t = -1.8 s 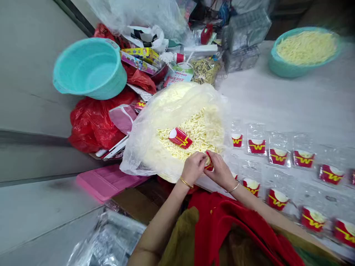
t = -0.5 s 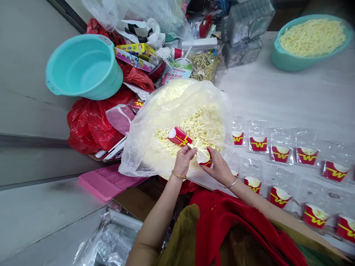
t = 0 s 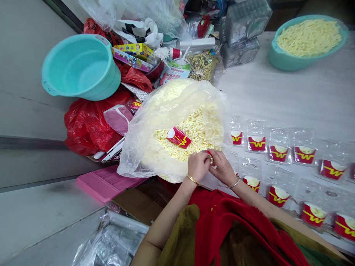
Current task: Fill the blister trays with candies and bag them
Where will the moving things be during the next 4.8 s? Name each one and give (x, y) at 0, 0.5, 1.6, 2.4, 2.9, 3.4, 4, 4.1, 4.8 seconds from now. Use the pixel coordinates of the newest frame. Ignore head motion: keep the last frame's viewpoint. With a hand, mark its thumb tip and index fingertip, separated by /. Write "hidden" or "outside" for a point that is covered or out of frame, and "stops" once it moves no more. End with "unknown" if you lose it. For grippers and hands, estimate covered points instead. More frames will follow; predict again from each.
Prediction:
red paper fry carton: (211, 159) (217, 154) outside outside hidden hidden hidden hidden hidden
red paper fry carton: hidden hidden hidden hidden hidden hidden (171, 136) (178, 140) (216, 154)
stack of red fry cartons: (179, 137) (179, 137) (179, 137) (179, 137) (179, 137) (183, 143) (185, 141) stops
left hand: (209, 159)/(211, 162) (200, 144)/(199, 145) outside outside (270, 162)/(268, 156) (179, 140)/(171, 135) (164, 135)/(163, 136) (174, 140)/(172, 140) (181, 124)/(181, 124)
right hand: (209, 164)/(208, 150) (215, 160)/(220, 145) outside outside unknown

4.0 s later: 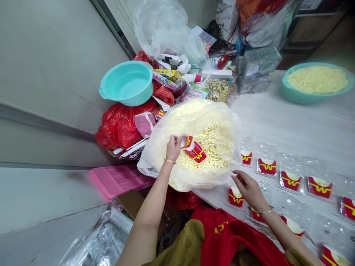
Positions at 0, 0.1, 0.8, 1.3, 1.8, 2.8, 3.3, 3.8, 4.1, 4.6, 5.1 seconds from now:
red paper fry carton: (187, 143) (193, 146) (226, 165) (222, 162) (216, 152) (220, 157) (220, 162) (223, 163) (225, 160) (225, 159) (220, 157)
left hand: (181, 141)/(180, 141) (190, 145)/(187, 146) (196, 134)/(196, 134) (201, 137)/(200, 136) (214, 146)/(210, 145) (208, 148)/(204, 148) (217, 159)/(215, 156) (222, 165)/(225, 166) (214, 145)/(215, 141) (209, 145)/(204, 147) (217, 155)/(213, 154)
right hand: (234, 178)/(232, 172) (221, 176)/(225, 159) (220, 170)/(229, 155) (217, 168)/(224, 152) (211, 158)/(219, 143) (217, 163)/(223, 150) (217, 168)/(223, 153) (219, 170)/(222, 154) (222, 167)/(228, 152) (221, 165)/(228, 150) (216, 162)/(223, 146)

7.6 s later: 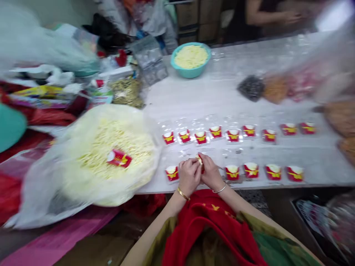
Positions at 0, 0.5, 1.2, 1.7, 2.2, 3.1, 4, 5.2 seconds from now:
red paper fry carton: (200, 163) (348, 154) (350, 159) hidden hidden (249, 184) hidden hidden
stack of red fry cartons: (119, 158) (119, 158) (119, 158) (119, 158) (123, 162) (119, 163) (112, 169) (102, 168)
left hand: (201, 168)/(202, 164) (308, 170)/(310, 171) (322, 168)/(319, 169) (234, 150)/(235, 148) (114, 164)/(112, 162) (113, 165)/(114, 165) (100, 168)/(101, 170) (109, 156)/(106, 155)
right hand: (199, 168)/(198, 154) (301, 167)/(307, 157) (317, 169)/(322, 165) unknown

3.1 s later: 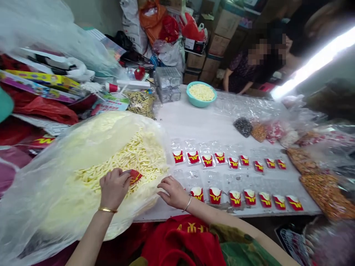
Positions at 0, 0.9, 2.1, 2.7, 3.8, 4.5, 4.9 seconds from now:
red paper fry carton: hidden hidden (153, 173) (146, 174) (149, 171) (149, 170) (145, 172)
stack of red fry cartons: (132, 177) (130, 182) (138, 181) stops
left hand: (131, 177)/(130, 177) (115, 179)/(115, 182) (121, 166)/(118, 164) (117, 167)/(117, 169) (137, 164)/(136, 163) (121, 168)/(117, 170) (124, 170)/(121, 170)
right hand: (158, 194)/(157, 189) (150, 196)/(147, 192) (149, 181)/(155, 162) (142, 184)/(146, 164) (146, 181)/(150, 162) (146, 180)/(150, 161) (143, 181)/(147, 162)

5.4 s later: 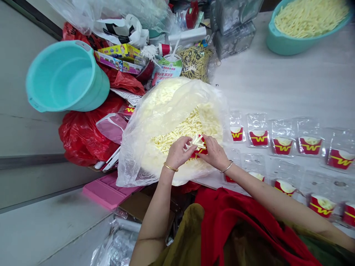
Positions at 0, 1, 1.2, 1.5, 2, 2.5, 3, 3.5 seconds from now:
red paper fry carton: (200, 146) (207, 147) (207, 147) (206, 147) (237, 151) outside outside outside
left hand: (196, 147)/(195, 143) (178, 140)/(176, 143) (182, 137)/(182, 138) (187, 136)/(184, 139) (238, 159)/(237, 157) outside outside outside
right hand: (198, 152)/(199, 135) (205, 155)/(209, 138) (205, 155)/(209, 137) (206, 155)/(210, 137) (228, 160)/(235, 142) (349, 178)/outside outside outside

